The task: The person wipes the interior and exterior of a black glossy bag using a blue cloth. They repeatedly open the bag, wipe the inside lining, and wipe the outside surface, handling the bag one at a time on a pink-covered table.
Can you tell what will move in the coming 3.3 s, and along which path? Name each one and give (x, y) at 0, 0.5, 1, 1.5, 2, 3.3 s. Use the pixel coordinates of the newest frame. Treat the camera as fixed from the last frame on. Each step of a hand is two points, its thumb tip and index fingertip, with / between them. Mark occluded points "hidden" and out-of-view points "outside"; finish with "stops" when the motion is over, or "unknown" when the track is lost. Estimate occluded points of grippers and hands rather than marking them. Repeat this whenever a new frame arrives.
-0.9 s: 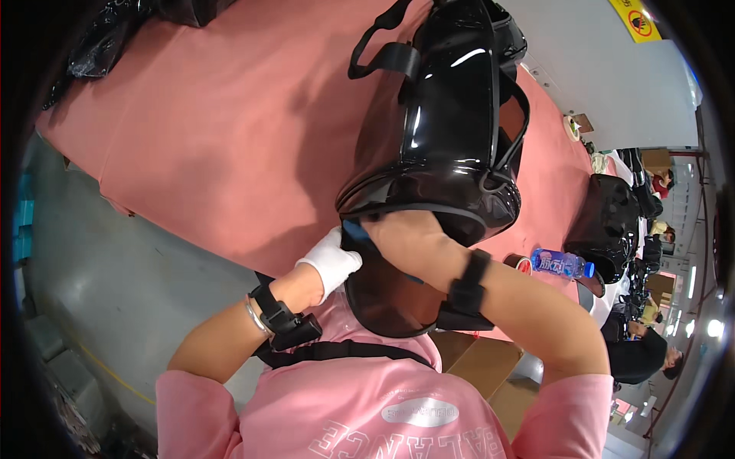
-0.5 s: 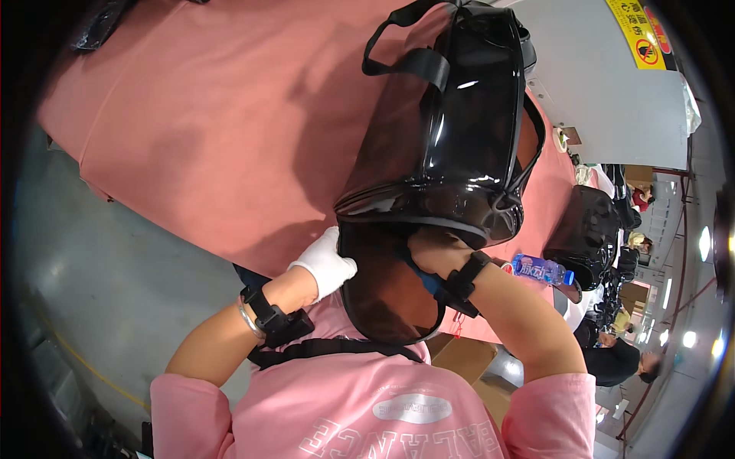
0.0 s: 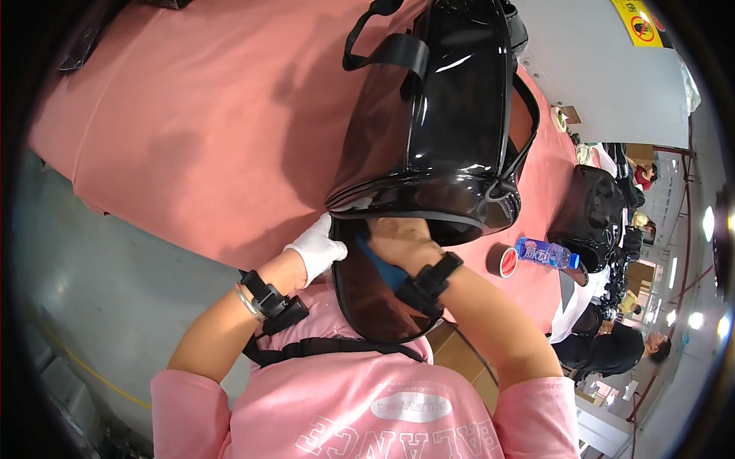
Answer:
glossy black bag: (434, 129) (433, 132) (438, 136) (435, 133) (436, 135) (455, 117)
blue cloth: (384, 266) (380, 272) (394, 301) (388, 280) (388, 328) (508, 307)
left hand: (341, 253)/(347, 220) (338, 246)/(358, 220) (339, 249)/(353, 227) (336, 252)/(356, 225) (340, 246)/(360, 226) (340, 202)/(330, 196)
right hand: (372, 227)/(376, 208) (352, 244)/(348, 213) (423, 325)/(400, 322) (406, 283)/(389, 269) (423, 345)/(398, 338) (445, 359)/(450, 361)

